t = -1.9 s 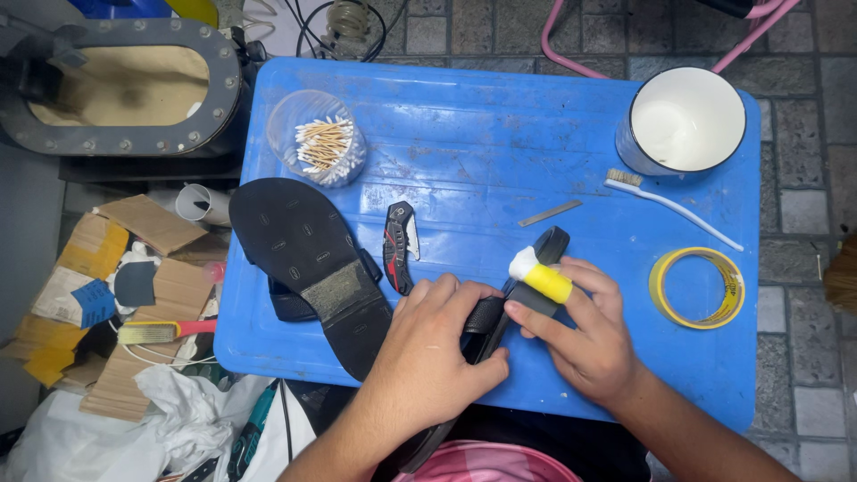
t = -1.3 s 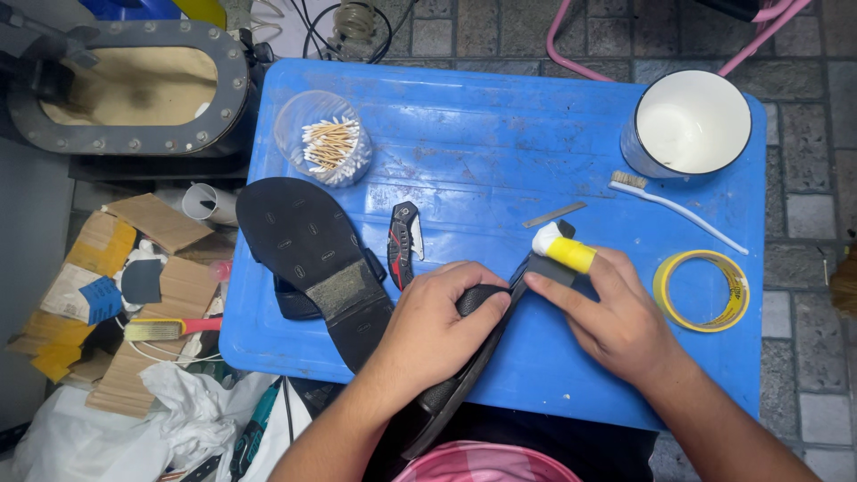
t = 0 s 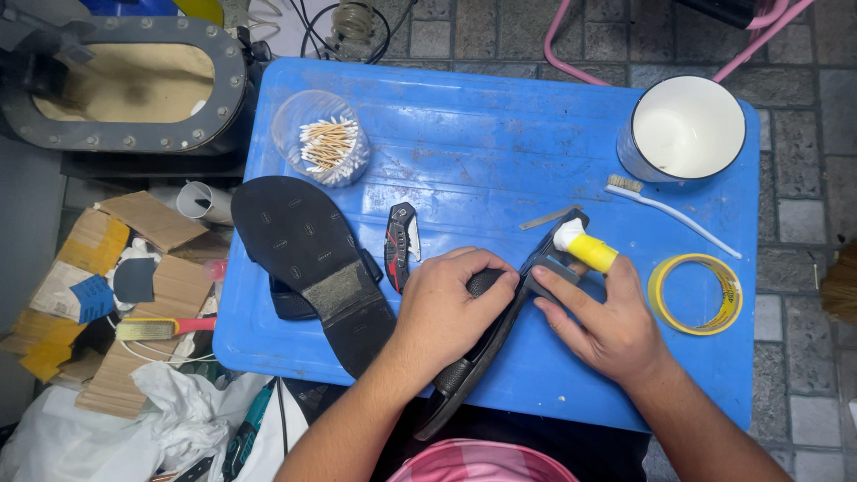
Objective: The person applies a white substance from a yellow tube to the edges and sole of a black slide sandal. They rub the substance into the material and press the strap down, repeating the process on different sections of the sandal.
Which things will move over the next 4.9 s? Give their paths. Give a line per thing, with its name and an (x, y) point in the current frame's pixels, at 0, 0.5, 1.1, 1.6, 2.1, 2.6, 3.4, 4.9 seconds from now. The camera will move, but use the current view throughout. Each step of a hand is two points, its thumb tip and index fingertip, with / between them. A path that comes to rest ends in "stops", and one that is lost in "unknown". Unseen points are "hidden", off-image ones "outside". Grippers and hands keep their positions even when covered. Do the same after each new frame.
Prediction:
small dark gray sandpaper piece: (552, 277) (555, 291) (572, 297) (562, 297) (575, 271) (573, 295) (560, 296) (565, 280)
right hand: (541, 308)/(540, 271) (548, 298)/(541, 274) (550, 298)/(547, 278) (547, 311)/(543, 288) (558, 287)/(559, 266) (570, 294)/(580, 272) (552, 284)/(577, 269) (548, 284)/(582, 266)

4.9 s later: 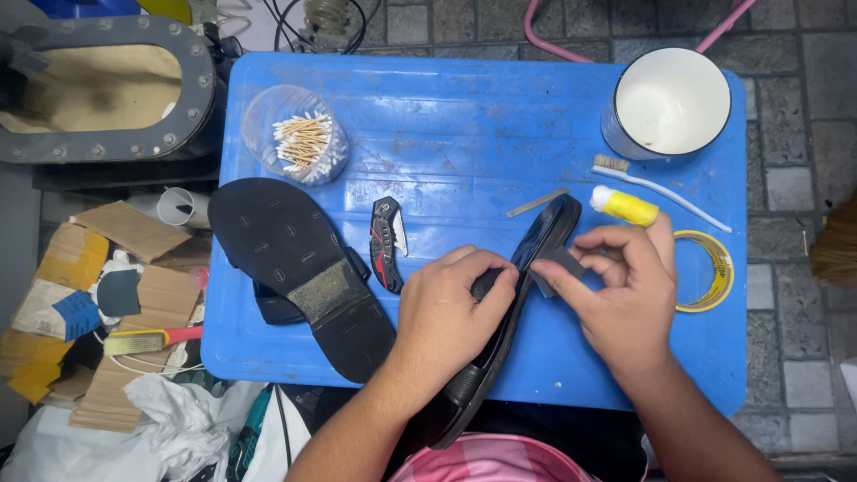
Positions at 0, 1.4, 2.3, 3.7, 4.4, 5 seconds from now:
black slide sandal: (499, 321) (482, 279) (485, 277) (493, 282) stops
small dark gray sandpaper piece: (556, 270) (650, 247) (631, 213) (560, 223) (566, 219) (574, 223)
left hand: (512, 276)/(508, 273) (498, 251)/(508, 231) (473, 277)/(505, 235) (492, 274)/(506, 238) (492, 279)/(510, 241) (491, 281)/(513, 241)
right hand: (539, 275)/(573, 256) (668, 221)/(645, 237) (655, 214)/(642, 199) (557, 253)/(545, 222) (549, 247)/(554, 223) (549, 262)/(539, 235)

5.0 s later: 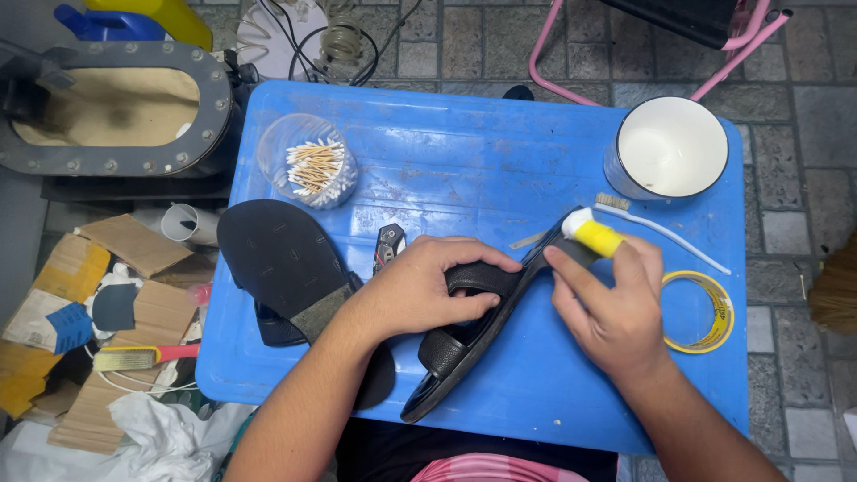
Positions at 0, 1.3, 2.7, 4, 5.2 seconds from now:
small dark gray sandpaper piece: (572, 252) (571, 258) (567, 260) (573, 257) (554, 270)
left hand: (492, 306)/(513, 268) (496, 307)/(498, 268) stops
right hand: (547, 289)/(539, 263) (552, 282)/(553, 259) (559, 286)/(554, 253) (565, 283)/(555, 255) (564, 281)/(544, 265)

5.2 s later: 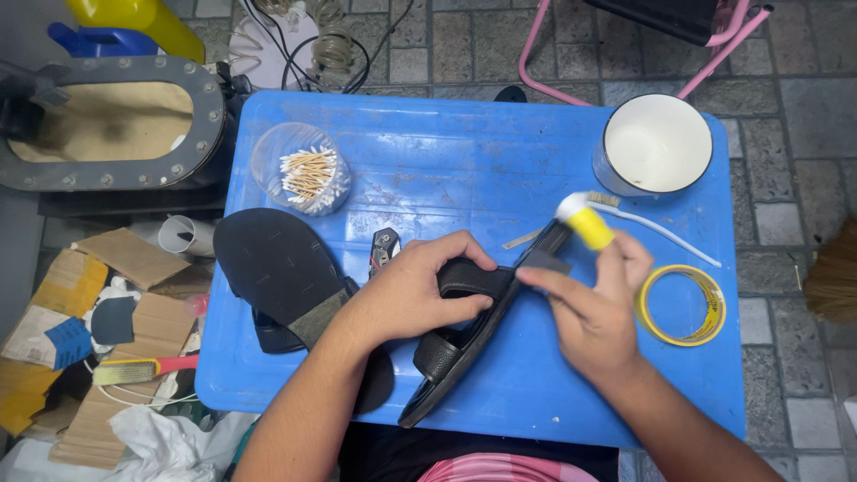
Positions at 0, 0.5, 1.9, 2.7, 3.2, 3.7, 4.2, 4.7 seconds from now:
small dark gray sandpaper piece: (544, 268) (554, 255) (556, 251) (557, 246) (539, 269) (550, 259) (555, 258) (529, 282)
right hand: (554, 279)/(533, 263) (545, 284)/(529, 270) (548, 279)/(534, 266) (538, 276)/(528, 263) (535, 286)/(523, 266) (545, 280)/(527, 263) (545, 281)/(523, 265) (535, 288)/(512, 268)

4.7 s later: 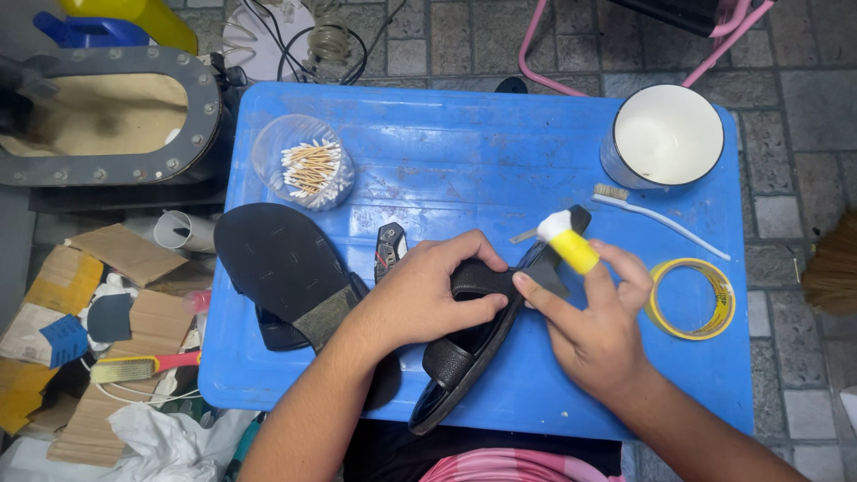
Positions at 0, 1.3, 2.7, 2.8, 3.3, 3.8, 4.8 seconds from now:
black slide sandal: (494, 317) (495, 315) (494, 316) (496, 313) (493, 314) (487, 311) (495, 298)
small dark gray sandpaper piece: (541, 278) (569, 253) (543, 265) (567, 246) (559, 258) (535, 269) (539, 270)
left hand: (500, 302)/(494, 269) (501, 304)/(497, 266) (500, 303)/(494, 272) (500, 304)/(494, 274) (499, 305)/(493, 274) (497, 302)/(491, 271) (493, 284)/(504, 236)
right hand: (546, 284)/(524, 264) (557, 254)/(568, 237) (537, 264)/(548, 253) (537, 262)/(547, 249) (538, 261)/(545, 246) (532, 276)/(536, 261) (535, 284)/(533, 264)

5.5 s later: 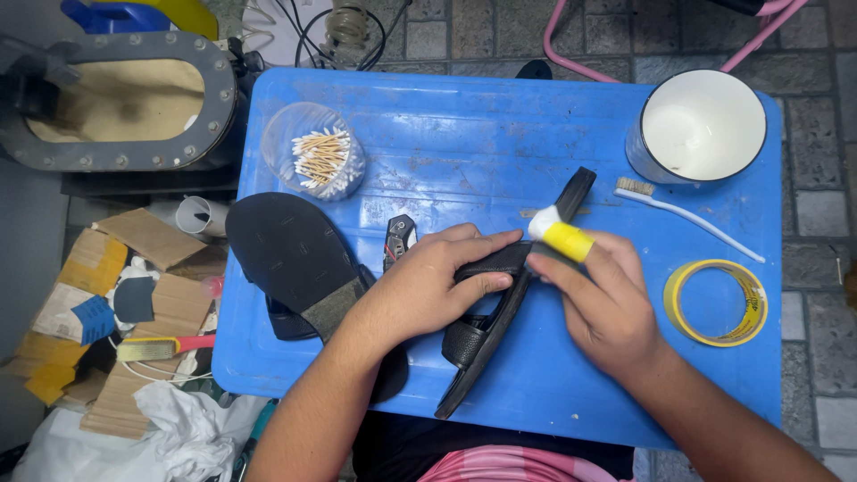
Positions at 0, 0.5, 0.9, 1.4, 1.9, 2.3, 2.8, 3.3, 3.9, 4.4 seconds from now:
black slide sandal: (509, 293) (508, 288) (507, 290) (503, 289) (508, 291) (514, 300) (544, 320) stops
small dark gray sandpaper piece: (550, 257) (548, 272) (535, 283) (547, 255) (546, 256) (570, 253) (572, 264) (571, 260) (578, 256) (565, 252)
left hand: (507, 283)/(520, 233) (505, 281)/(519, 230) (504, 280)/(518, 229) (502, 281)/(515, 232) (505, 283)/(517, 232) (513, 291)/(540, 237) (562, 274)/(572, 237) (554, 268)/(555, 257) (555, 269)/(552, 257) (540, 252)/(536, 255)
right hand: (548, 282)/(531, 260) (556, 281)/(536, 266) (544, 286)/(527, 272) (545, 281)/(534, 264) (555, 263)/(562, 245) (570, 266)/(596, 223) (587, 282)/(592, 241) (575, 273)/(590, 247) (575, 269)/(592, 267) (591, 275)/(592, 239)

